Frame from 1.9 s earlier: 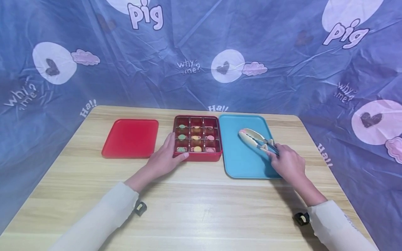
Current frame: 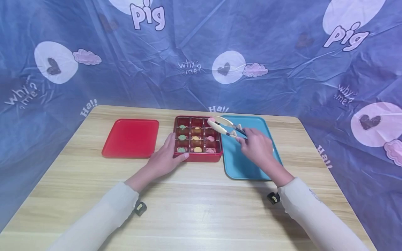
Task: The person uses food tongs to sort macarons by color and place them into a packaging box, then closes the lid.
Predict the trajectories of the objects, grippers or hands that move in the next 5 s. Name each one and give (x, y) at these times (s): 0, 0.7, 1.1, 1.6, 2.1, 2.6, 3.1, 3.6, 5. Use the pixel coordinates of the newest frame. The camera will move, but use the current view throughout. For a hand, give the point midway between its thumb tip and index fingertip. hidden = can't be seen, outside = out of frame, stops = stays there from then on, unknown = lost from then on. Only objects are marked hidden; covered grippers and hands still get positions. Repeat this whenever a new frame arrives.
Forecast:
cream and black food tongs: (234, 130) (235, 131) (241, 132) (261, 137) (281, 140) (295, 144) (296, 147) stops
right hand: (244, 134) (246, 134) (253, 135) (273, 141) (292, 146) (304, 152) (304, 154) (303, 153) (240, 126)

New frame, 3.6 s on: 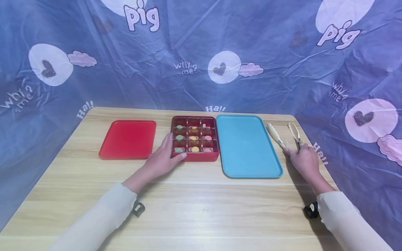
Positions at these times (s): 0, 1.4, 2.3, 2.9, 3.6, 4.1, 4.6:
right hand: (300, 151) (236, 125) (168, 112) (152, 110) (155, 117) stops

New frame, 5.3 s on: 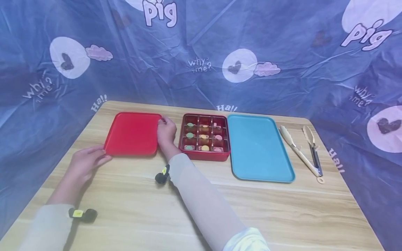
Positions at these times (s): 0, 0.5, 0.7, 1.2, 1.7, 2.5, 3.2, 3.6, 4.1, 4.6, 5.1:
red square box lid: (134, 134) (132, 134) (135, 131) (156, 128) (181, 127) (208, 126) (210, 123) (212, 120) (214, 117) (216, 113) (218, 121)
left hand: (106, 150) (106, 150) (104, 149) (130, 145) (154, 144) (183, 141) (184, 137) (184, 133) (188, 129) (188, 122) (189, 113)
right hand: (164, 117) (162, 114) (165, 110) (186, 106) (211, 106) (239, 107) (243, 104) (247, 101) (251, 97) (256, 98) (255, 118)

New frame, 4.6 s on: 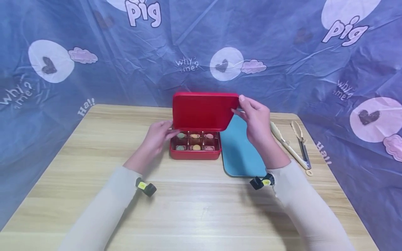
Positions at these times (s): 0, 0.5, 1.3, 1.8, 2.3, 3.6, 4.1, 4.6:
red square box lid: (204, 112) (206, 120) (198, 126) (195, 129) stops
left hand: (178, 122) (178, 113) (178, 109) (175, 113) (176, 114) (182, 112) (194, 124) unknown
right hand: (242, 95) (242, 115) (229, 133) (223, 139) (224, 142) (222, 128) (209, 123) (210, 126)

